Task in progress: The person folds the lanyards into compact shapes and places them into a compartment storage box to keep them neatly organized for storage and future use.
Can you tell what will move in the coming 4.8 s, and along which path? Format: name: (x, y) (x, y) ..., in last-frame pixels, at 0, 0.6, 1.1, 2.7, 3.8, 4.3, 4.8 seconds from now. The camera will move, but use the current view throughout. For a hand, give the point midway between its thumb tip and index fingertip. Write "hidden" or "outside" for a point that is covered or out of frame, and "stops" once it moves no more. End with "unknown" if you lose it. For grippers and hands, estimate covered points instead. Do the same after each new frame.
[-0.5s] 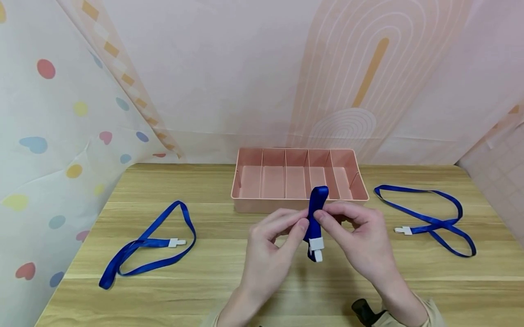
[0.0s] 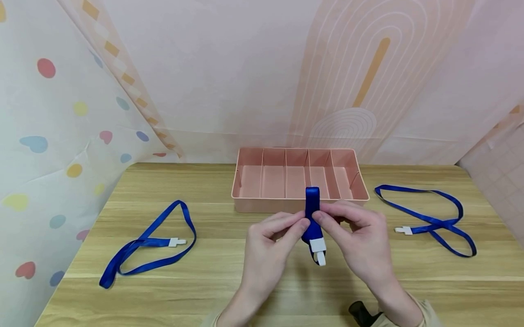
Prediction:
blue lanyard with white clip: (313, 226) (313, 228) (316, 223) (311, 231) (307, 236) (309, 236) (303, 225)
left hand: (296, 216) (296, 217) (302, 221) (295, 219) (292, 219) (292, 217) (285, 211)

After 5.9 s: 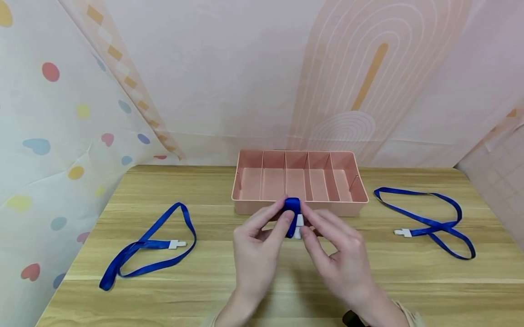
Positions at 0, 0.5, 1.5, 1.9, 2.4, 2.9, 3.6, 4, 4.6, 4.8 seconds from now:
right hand: (289, 216) (290, 218) (290, 213) (292, 213) (291, 212) (289, 210) (343, 178) (346, 181) stops

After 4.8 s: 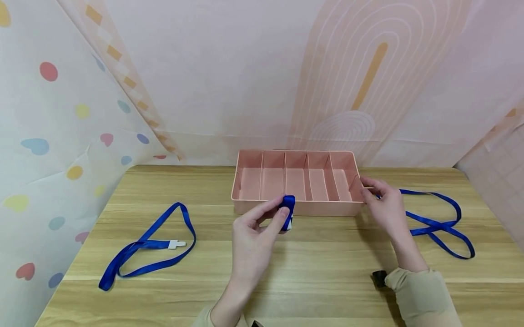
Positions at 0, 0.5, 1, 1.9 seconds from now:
blue lanyard with white clip: (289, 212) (282, 209) (274, 205) (255, 184)
left hand: (274, 205) (268, 201) (258, 196) (243, 176)

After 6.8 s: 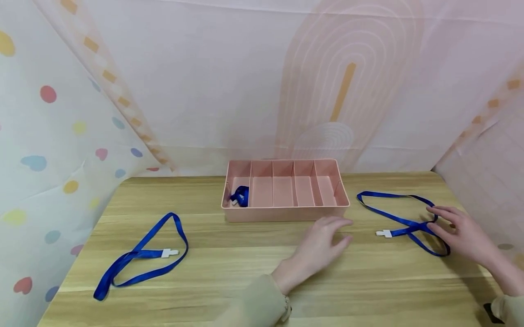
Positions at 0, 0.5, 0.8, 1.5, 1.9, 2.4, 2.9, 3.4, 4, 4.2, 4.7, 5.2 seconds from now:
blue lanyard with white clip: (412, 223) (412, 223) (414, 225) (401, 231) (380, 237) (338, 251) (311, 255) (295, 254) (293, 256) (292, 257) (293, 258) (293, 249)
left hand: (339, 228) (370, 228) (381, 232) (360, 240) (333, 241) (279, 246) (227, 248) (216, 246) (246, 252) (245, 253) (242, 255) (243, 250)
right hand: (413, 215) (414, 217) (410, 222) (401, 239) (373, 248) (328, 260) (303, 265) (310, 251) (312, 250) (315, 253) (319, 255) (321, 245)

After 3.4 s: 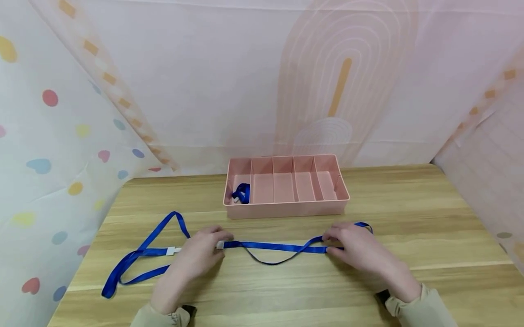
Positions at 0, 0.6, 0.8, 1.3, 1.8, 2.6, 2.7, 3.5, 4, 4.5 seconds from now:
blue lanyard with white clip: (296, 249) (295, 250) (294, 251) (295, 252) (295, 243) (297, 229) (299, 228) (303, 222) (313, 228) (312, 219)
left hand: (220, 243) (249, 248) (248, 249) (245, 251) (246, 246) (248, 234) (247, 234) (238, 229) (247, 240) (258, 235)
right hand: (312, 246) (313, 244) (317, 247) (320, 249) (322, 239) (334, 226) (339, 225) (358, 214) (367, 199) (356, 179)

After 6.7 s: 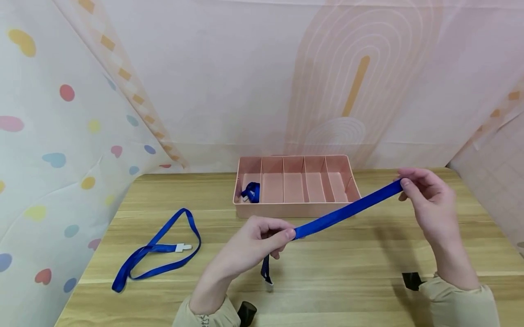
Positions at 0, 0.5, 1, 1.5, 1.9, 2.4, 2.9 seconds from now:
blue lanyard with white clip: (323, 223) (321, 212) (302, 218) (300, 230) (290, 230) (289, 240) (289, 238)
left hand: (283, 235) (280, 224) (277, 228) (288, 232) (279, 224) (275, 219) unknown
right hand: (386, 176) (388, 178) (337, 202) (302, 224) (289, 233) (296, 229) (282, 233)

